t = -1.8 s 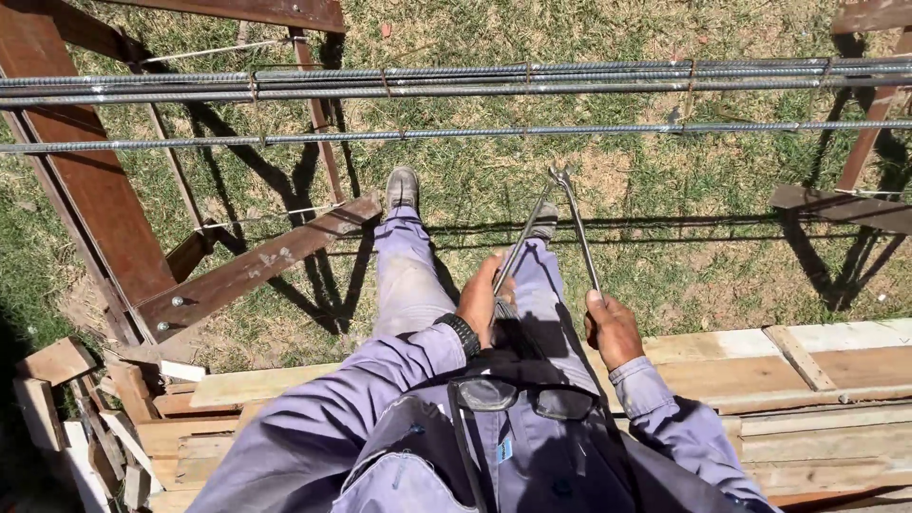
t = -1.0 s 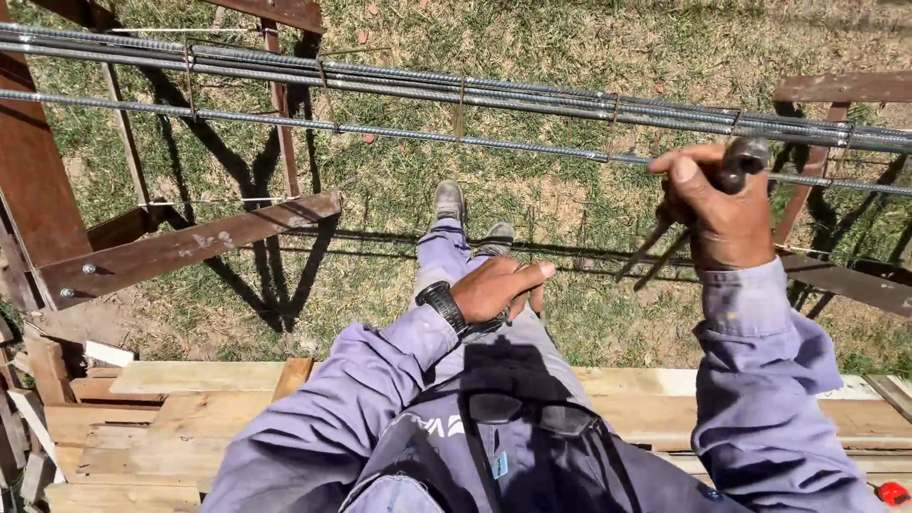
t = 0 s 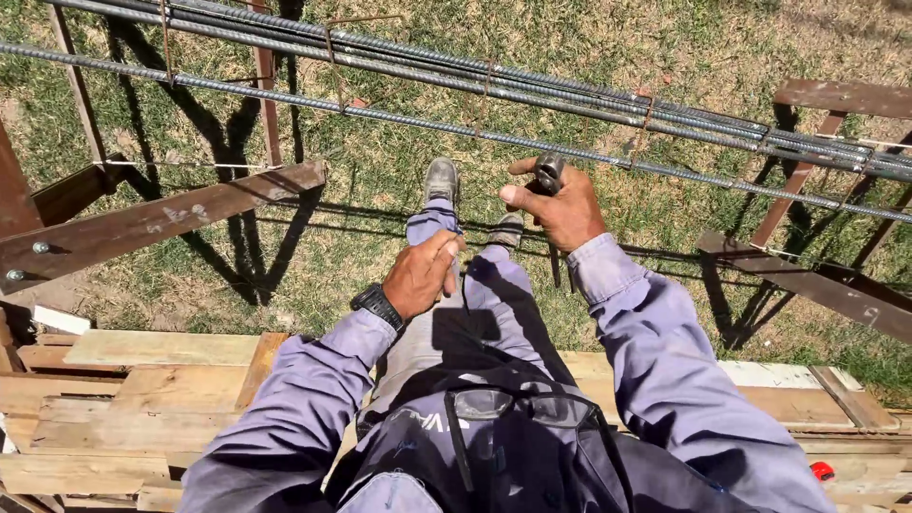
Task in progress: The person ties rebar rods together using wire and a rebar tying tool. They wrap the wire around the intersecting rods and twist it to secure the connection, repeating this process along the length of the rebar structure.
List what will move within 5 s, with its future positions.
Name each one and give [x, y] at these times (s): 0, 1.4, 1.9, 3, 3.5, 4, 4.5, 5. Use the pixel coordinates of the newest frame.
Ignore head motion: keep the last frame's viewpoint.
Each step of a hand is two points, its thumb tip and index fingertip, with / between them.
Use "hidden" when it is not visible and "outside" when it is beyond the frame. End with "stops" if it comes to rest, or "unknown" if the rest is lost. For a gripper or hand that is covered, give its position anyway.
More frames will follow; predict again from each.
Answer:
long-handled steel pincers: [553, 211] [527, 164] [532, 162] [516, 177] [543, 184] [521, 159] [532, 155] [546, 155]
coil of tie wire: [453, 271] hidden hidden [415, 159] [414, 167] [412, 164] [412, 173] [407, 173]
left hand: [455, 247]/[470, 246] [489, 145]/[485, 124] [492, 143]/[489, 123] [489, 156]/[482, 135] [488, 145]/[473, 148] [487, 143]/[481, 132] [491, 150]/[479, 142] [488, 141]/[465, 164]
right hand: [503, 191]/[516, 172] [494, 135]/[494, 125] [499, 137]/[499, 120] [502, 164]/[508, 160] [503, 163]/[523, 142] [502, 120]/[496, 116] [499, 130]/[495, 119] [521, 115]/[519, 101]

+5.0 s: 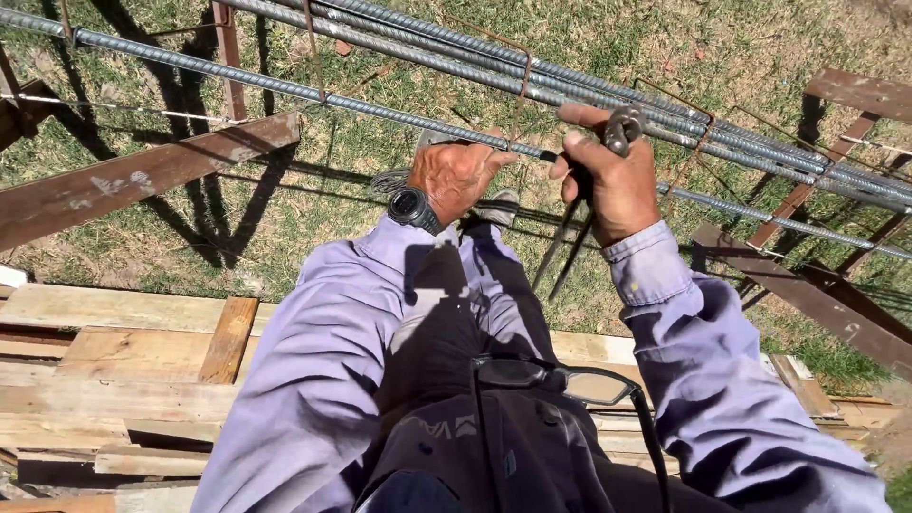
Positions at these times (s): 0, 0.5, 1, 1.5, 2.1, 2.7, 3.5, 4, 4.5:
long-handled steel pincers: [589, 190] [552, 196] [554, 192] [523, 158] [522, 146] [541, 159] [531, 322] [506, 278] [498, 269]
coil of tie wire: [406, 180] [412, 180] hidden hidden hidden [474, 263] [433, 236] stops
left hand: [512, 151]/[478, 173] [519, 155]/[498, 145] [515, 156]/[507, 143] [527, 208]/[476, 155] [501, 194]/[494, 179] [497, 195]/[511, 170] [492, 186]/[498, 165] [490, 181]/[483, 163] [491, 186]/[486, 164]
right hand: [564, 135]/[561, 111] [541, 117]/[531, 130] [500, 152]/[509, 144] [499, 157]/[518, 143] [506, 153]/[514, 136] [509, 158]/[528, 153] [510, 354]/[513, 312] [497, 303]/[490, 264] [486, 296]/[482, 267]

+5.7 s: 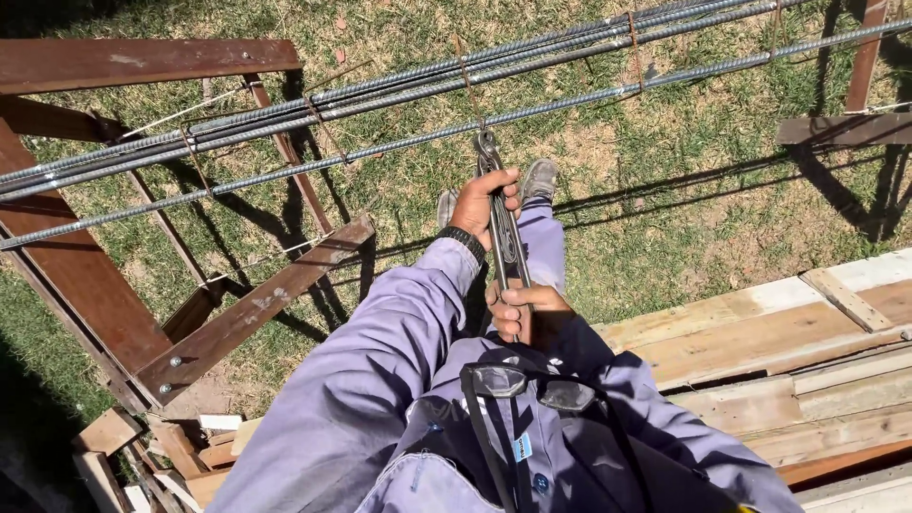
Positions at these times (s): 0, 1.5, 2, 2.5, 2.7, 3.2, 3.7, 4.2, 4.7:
long-handled steel pincers: [503, 228] [493, 202] [507, 223] [510, 219] [521, 223] [515, 237] [524, 231] [527, 234] [514, 209]
coil of tie wire: [502, 221] [488, 194] [504, 212] [496, 214] [501, 209] [480, 210] [425, 169] [452, 64] [448, 43]
left hand: [517, 172]/[512, 176] [523, 195]/[498, 210] [539, 187]/[530, 197] [514, 189]/[512, 193] [553, 176]/[496, 183] [461, 163]/[467, 169] [448, 165]/[433, 157] [448, 84]/[444, 52] [474, 78]/[435, 24]
right hand: [504, 295]/[488, 298] [505, 272]/[513, 266] [517, 282]/[535, 272] [509, 281]/[534, 278] [529, 284]/[554, 275] [517, 300]/[536, 302] [537, 292]/[551, 296] [541, 295]/[564, 317] [527, 267]/[522, 264]

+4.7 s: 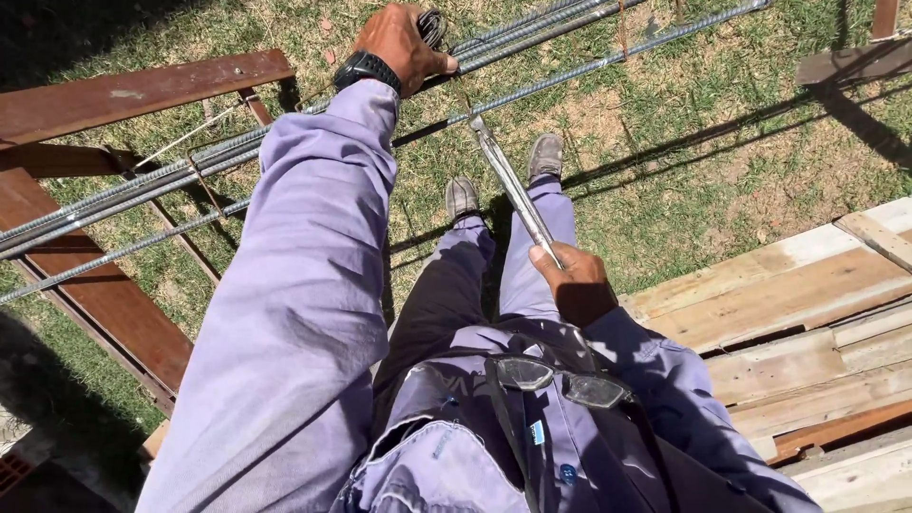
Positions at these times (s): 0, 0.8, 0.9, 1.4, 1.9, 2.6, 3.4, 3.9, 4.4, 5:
long-handled steel pincers: [516, 192] [529, 201] [526, 229] [530, 214] [531, 212] [550, 218] [566, 139] [703, 197] [653, 91] [721, 139]
coil of tie wire: [428, 31] [430, 31] [433, 32] [434, 33] [435, 31] [436, 38] [433, 47] [390, 15] [531, 108] [597, 233]
left hand: [459, 64]/[412, 14] [460, 64]/[420, 12] [459, 65]/[415, 14] [461, 68]/[420, 14] [461, 71]/[426, 9] [459, 76]/[419, 54] [456, 86]/[417, 60] outside [593, 75]/[536, 45] [602, 210]/[596, 171]
right hand: [535, 250]/[531, 247] [553, 270]/[589, 294] [553, 285]/[572, 320] [554, 276]/[570, 300] [561, 273]/[585, 302] [609, 217]/[634, 195] [642, 116]/[652, 103] [690, 219]/[697, 219] [606, 83]/[591, 75] [670, 124]/[669, 124]

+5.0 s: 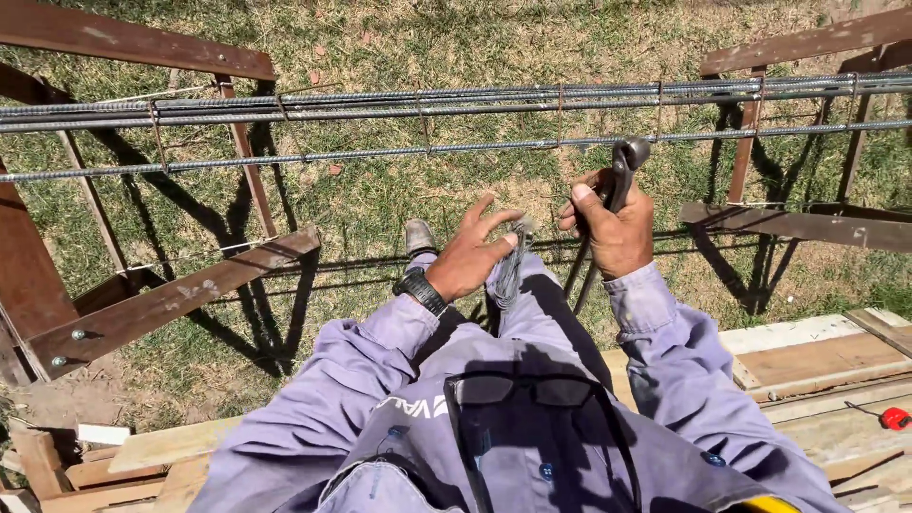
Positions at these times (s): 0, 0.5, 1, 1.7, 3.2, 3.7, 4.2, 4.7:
long-handled steel pincers: [606, 207] [718, 228] [766, 167] [612, 153] [567, 124] [577, 120] [563, 155] [570, 153]
coil of tie wire: [510, 259] [618, 237] [561, 263] [513, 285] hidden hidden [486, 193] [481, 190]
left hand: [516, 239]/[519, 212] [612, 214]/[613, 205] [688, 259]/[666, 290] [507, 243]/[511, 237] [537, 152]/[533, 167] [537, 149]/[531, 164] [534, 156]/[530, 165] [535, 162]/[525, 172]
right hand: [575, 187]/[575, 188] [718, 182]/[709, 185] [746, 146]/[755, 144] [577, 138]/[583, 134] [537, 133]/[542, 123] [551, 107]/[550, 107] [543, 164]/[545, 146] [551, 151]/[564, 140]

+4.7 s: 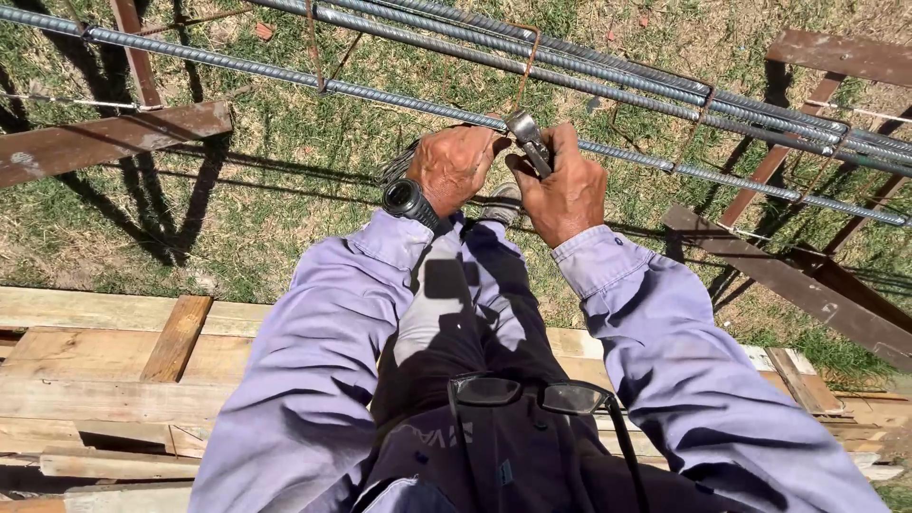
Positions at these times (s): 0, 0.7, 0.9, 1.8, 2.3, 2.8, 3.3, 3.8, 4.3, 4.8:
long-handled steel pincers: [542, 161] [565, 171] [553, 164] [543, 164] [544, 161] [546, 164] [534, 149] [522, 126] [510, 111] [531, 119]
coil of tie wire: [410, 160] [411, 161] [406, 158] [411, 164] [406, 172] [408, 170] hidden hidden hidden [478, 248]
left hand: [497, 143]/[480, 154] [504, 135]/[479, 159] [493, 126]/[473, 155] [510, 133]/[478, 160] [511, 139]/[481, 159] [508, 136]/[481, 161] [488, 156]/[485, 130] [496, 150]/[490, 145] [499, 137]/[467, 146] [501, 149]/[503, 150]
right hand: [517, 148]/[539, 138] [528, 154]/[528, 152] [516, 144]/[517, 150] [533, 117]/[528, 107] [521, 131]/[526, 119] [508, 119]/[511, 116] [505, 123]/[514, 124] [494, 123]/[508, 122] [486, 121]/[493, 121] [499, 131]/[505, 131]

